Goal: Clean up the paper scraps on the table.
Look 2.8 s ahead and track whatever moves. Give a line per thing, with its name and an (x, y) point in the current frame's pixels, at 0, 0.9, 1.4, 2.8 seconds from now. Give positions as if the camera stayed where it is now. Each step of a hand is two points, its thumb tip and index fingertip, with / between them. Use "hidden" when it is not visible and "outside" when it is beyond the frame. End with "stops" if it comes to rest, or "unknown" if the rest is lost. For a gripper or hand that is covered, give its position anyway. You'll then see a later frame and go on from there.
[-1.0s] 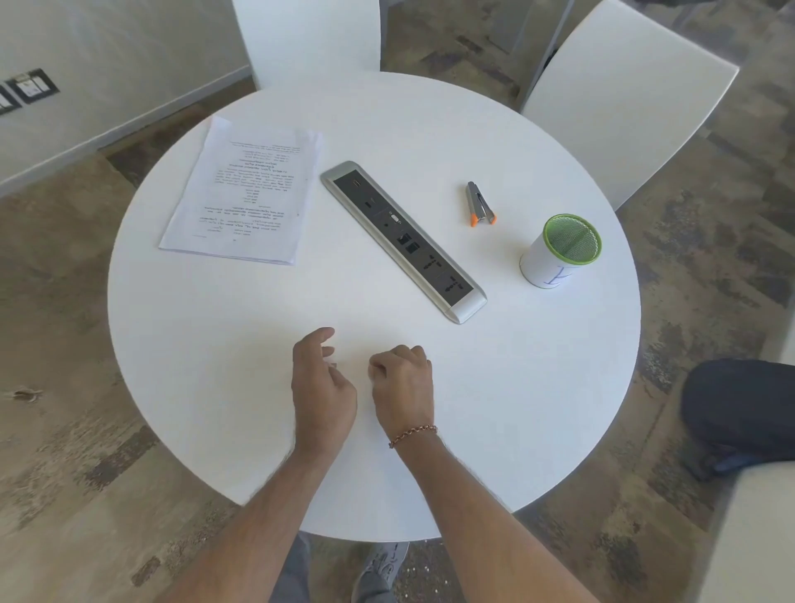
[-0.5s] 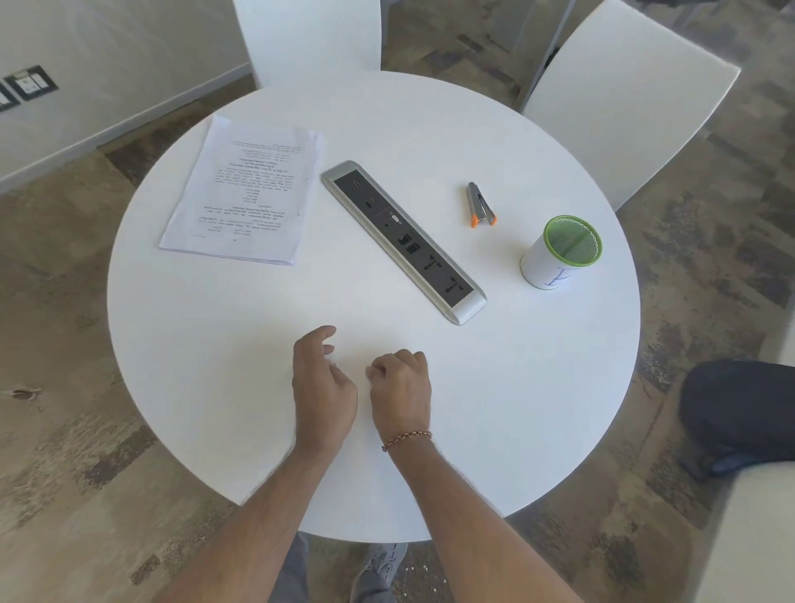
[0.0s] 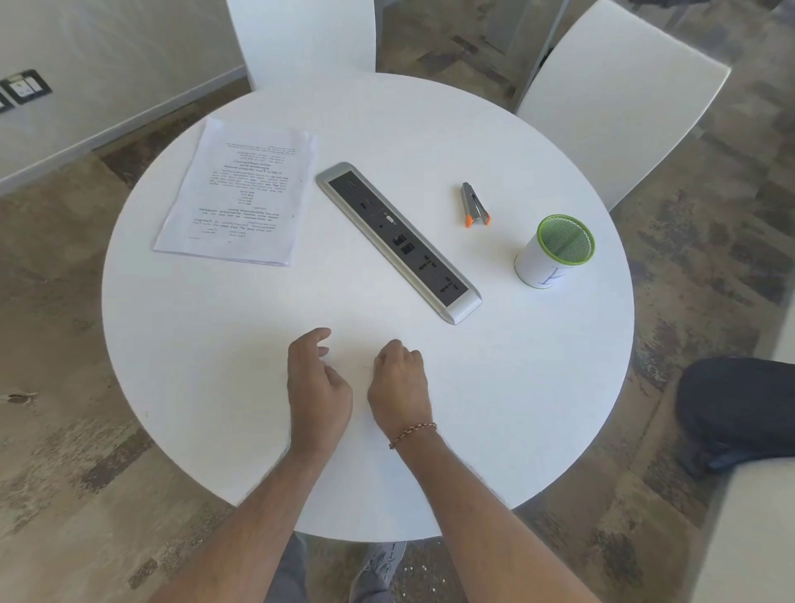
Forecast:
small white paper scraps: hidden (364, 367) hidden (574, 238)
left hand: (313, 372)/(324, 332) (336, 349)/(346, 347) (313, 353)/(327, 336) (376, 314)/(386, 309)
right hand: (397, 372)/(382, 373) (376, 369)/(376, 385) (384, 396)/(366, 386) (589, 244)/(573, 239)

